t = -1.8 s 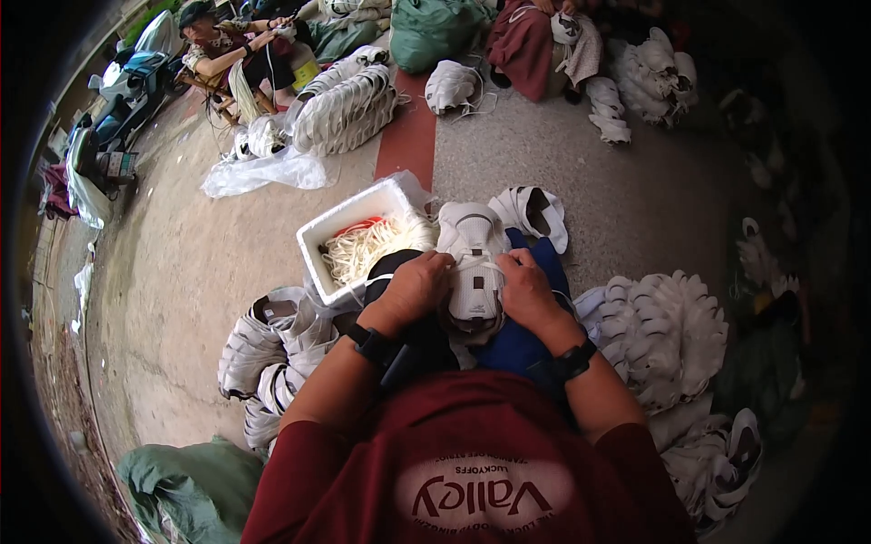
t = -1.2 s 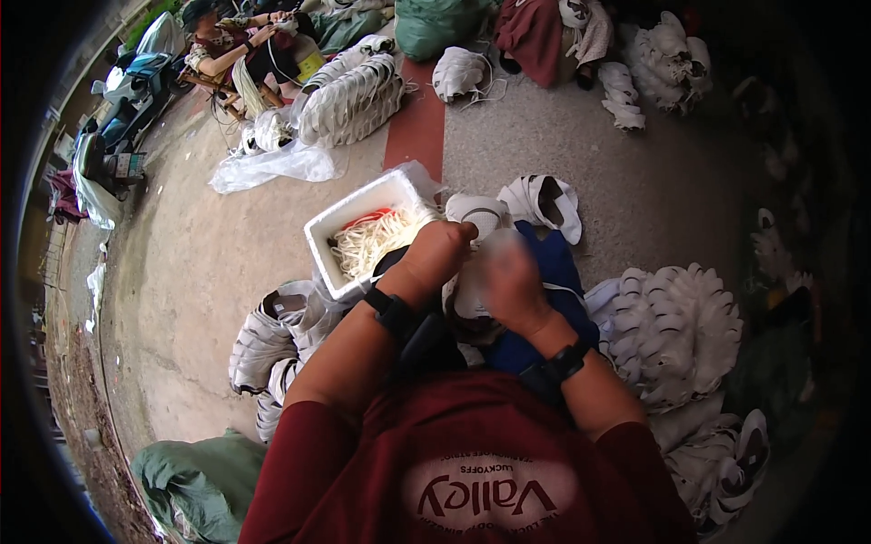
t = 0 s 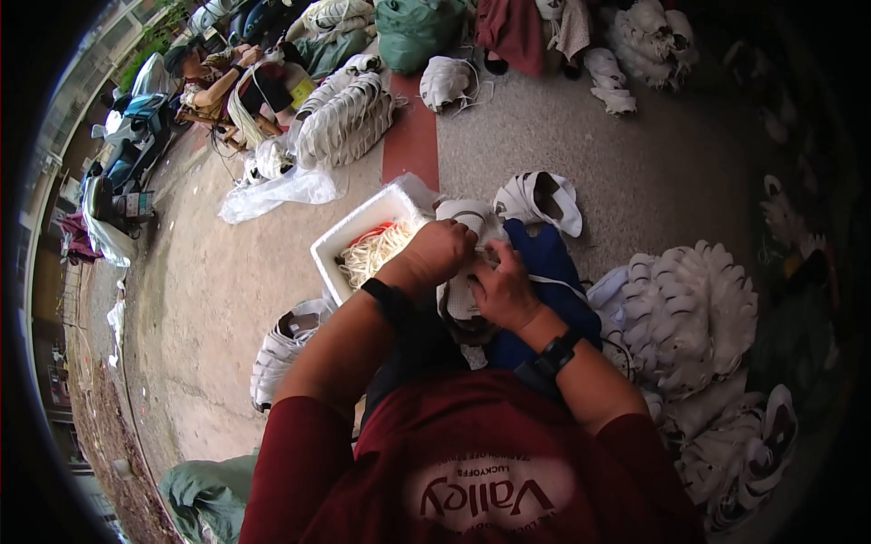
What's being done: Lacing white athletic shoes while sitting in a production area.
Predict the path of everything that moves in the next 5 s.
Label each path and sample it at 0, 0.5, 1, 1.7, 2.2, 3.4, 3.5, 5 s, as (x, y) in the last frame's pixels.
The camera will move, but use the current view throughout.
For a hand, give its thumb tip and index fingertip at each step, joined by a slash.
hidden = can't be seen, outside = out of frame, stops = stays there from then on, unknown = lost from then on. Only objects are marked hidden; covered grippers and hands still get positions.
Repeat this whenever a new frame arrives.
white athletic shoe upper: (465, 267) (469, 266) (466, 266) (467, 265) (467, 264) (474, 266) (474, 266) (483, 264)
left hand: (467, 247)/(467, 240) (452, 254)/(452, 252) (452, 252)/(452, 243) (448, 241)/(447, 239) (444, 240)/(446, 235) (438, 240)/(442, 236) (438, 240)/(441, 237) (462, 264)/(453, 255)
right hand: (476, 281)/(472, 257) (478, 281)/(486, 246) (472, 282)/(478, 248) unknown

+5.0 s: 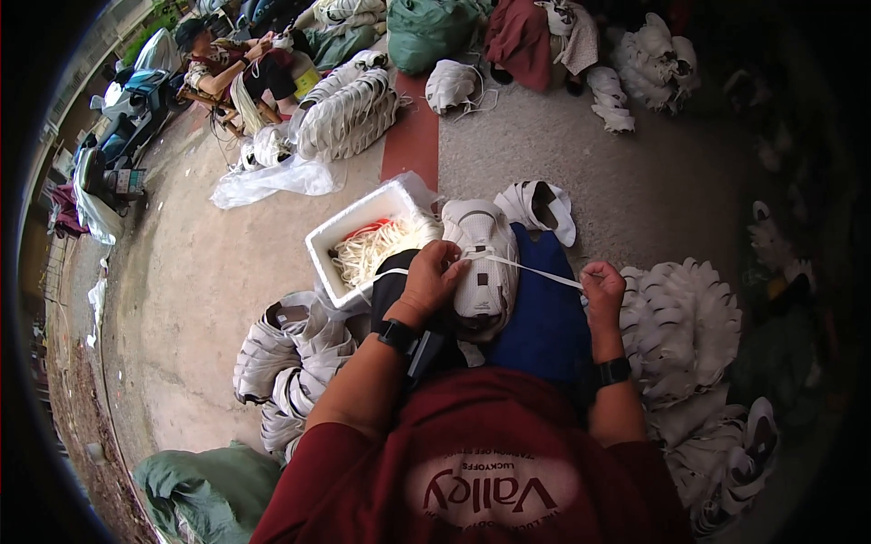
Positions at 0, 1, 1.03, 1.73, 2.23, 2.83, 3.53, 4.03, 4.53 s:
white flat shoelace: (497, 258) (482, 253) (482, 254) (487, 257) (483, 253) (470, 252) (484, 252) stops
left hand: (466, 264)/(457, 254) (463, 253)/(456, 250) (463, 251)/(456, 249) (476, 272)/(462, 259) (455, 262)/(449, 262) (430, 261)/(426, 259) (316, 326)/(316, 327) (282, 393)/(281, 394) (328, 356)/(328, 362)
right hand: (579, 270)/(584, 271) (508, 259)/(517, 255) (507, 257)/(517, 253) (497, 262)/(510, 261) (518, 262)/(518, 260) (493, 254)/(501, 252) (629, 306)/(628, 307) (664, 367)/(664, 371) (623, 347)/(624, 351)

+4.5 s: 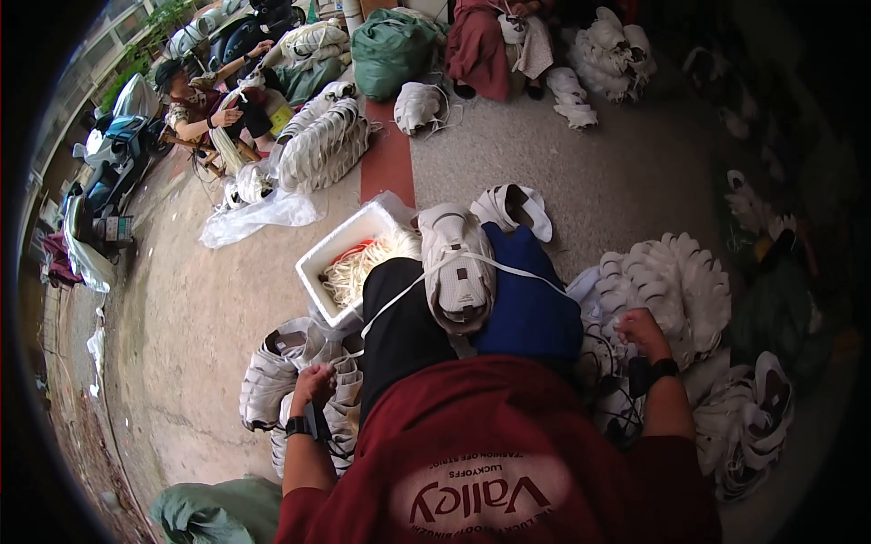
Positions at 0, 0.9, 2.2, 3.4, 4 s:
white athletic shoe upper: (457, 268) (457, 266) (456, 262) (463, 251) (463, 252)
white flat shoelace: (460, 253) (454, 252) (441, 252) stops
left hand: (328, 370)/(330, 376) (436, 264)/(429, 271) (437, 289)/(435, 294) (446, 255)/(437, 260) (444, 266)/(441, 265)
right hand: (616, 328)/(618, 332) (479, 249)/(488, 249) (474, 261)/(478, 260) (455, 263)/(454, 255) (451, 264)/(457, 260)

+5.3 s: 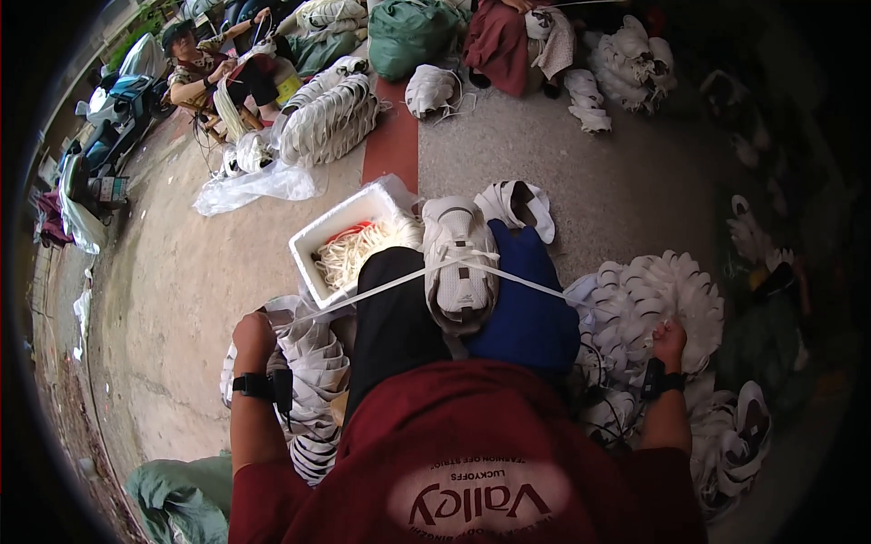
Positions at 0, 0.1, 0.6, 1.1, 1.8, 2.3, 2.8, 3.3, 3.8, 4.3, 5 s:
left hand: (274, 323)/(274, 323) (288, 327)/(290, 325) (445, 252)/(436, 252) (445, 239)/(445, 252) (446, 241)/(444, 250) (436, 254)/(429, 257) (392, 286)/(386, 285) (376, 297)/(371, 288) (370, 286)/(369, 280) (362, 283)/(362, 280) (263, 365)/(263, 365)
right hand: (666, 315)/(665, 320) (631, 305)/(632, 307) (488, 251)/(491, 249) (483, 241)/(484, 254) (492, 243)/(491, 247) (493, 255)/(498, 260) (524, 266)/(536, 269) (540, 298)/(555, 299) (485, 279)/(490, 268) (510, 271)/(504, 265) (640, 346)/(639, 348)

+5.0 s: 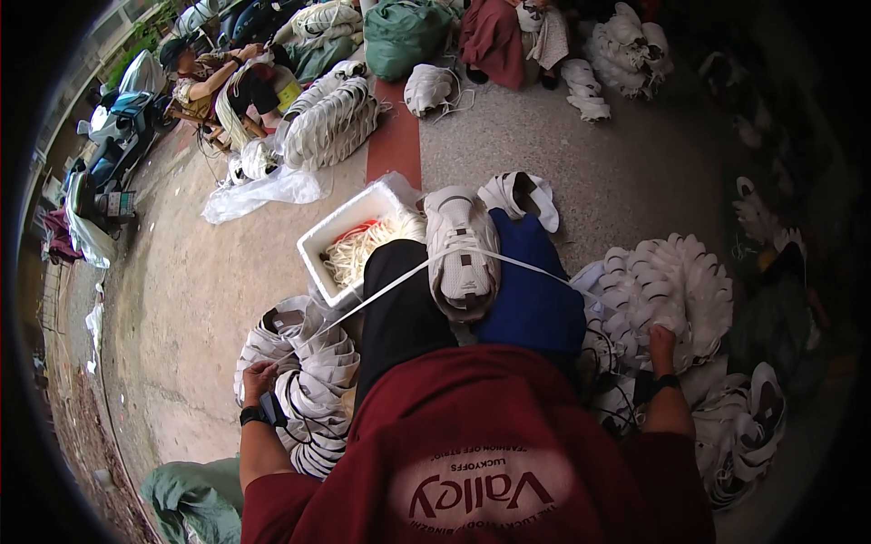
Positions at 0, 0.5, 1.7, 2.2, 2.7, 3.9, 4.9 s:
left hand: (275, 365)/(275, 365) (365, 301)/(367, 307) (431, 255)/(427, 263) (433, 249)/(433, 256) (442, 253)/(438, 260) (443, 265)/(441, 254) (451, 274)/(450, 269)
right hand: (649, 329)/(648, 331) (566, 301)/(571, 303) (484, 246)/(496, 251) (484, 250)/(490, 249) (489, 255)/(489, 253) (494, 259)/(495, 262) (466, 289)/(462, 285)

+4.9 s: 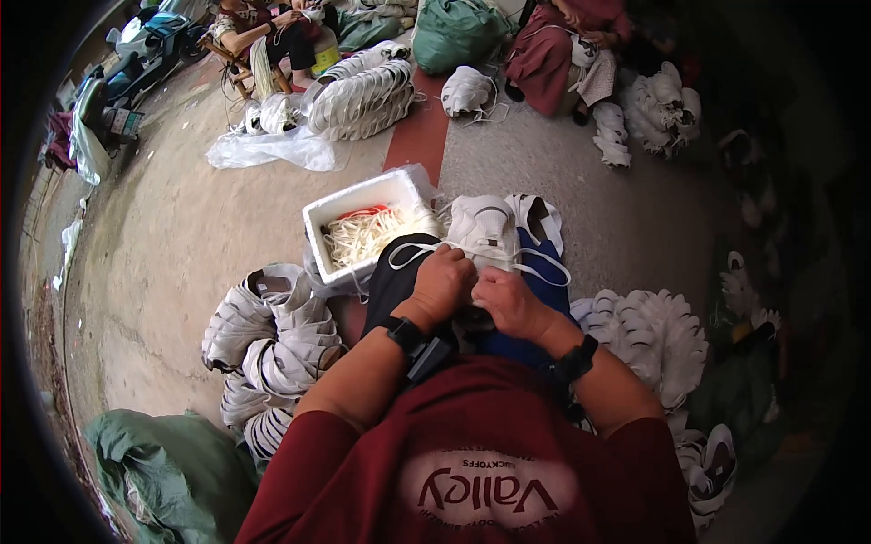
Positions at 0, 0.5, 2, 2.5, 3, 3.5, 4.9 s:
white flat shoelace: (483, 254) (496, 261) (498, 261) (504, 261) (478, 257) stops
left hand: (468, 279)/(468, 275) (474, 273)/(471, 270) (482, 280)/(482, 272) (494, 271)/(493, 269) (464, 275)/(465, 282) (465, 274)/(468, 279) (443, 249)/(440, 251)
right hand: (485, 298)/(482, 293) (543, 290)/(539, 290) (532, 294)/(527, 291) (520, 277)/(515, 279) (499, 278)/(502, 280) (495, 271)/(496, 272) (481, 280)/(482, 264)

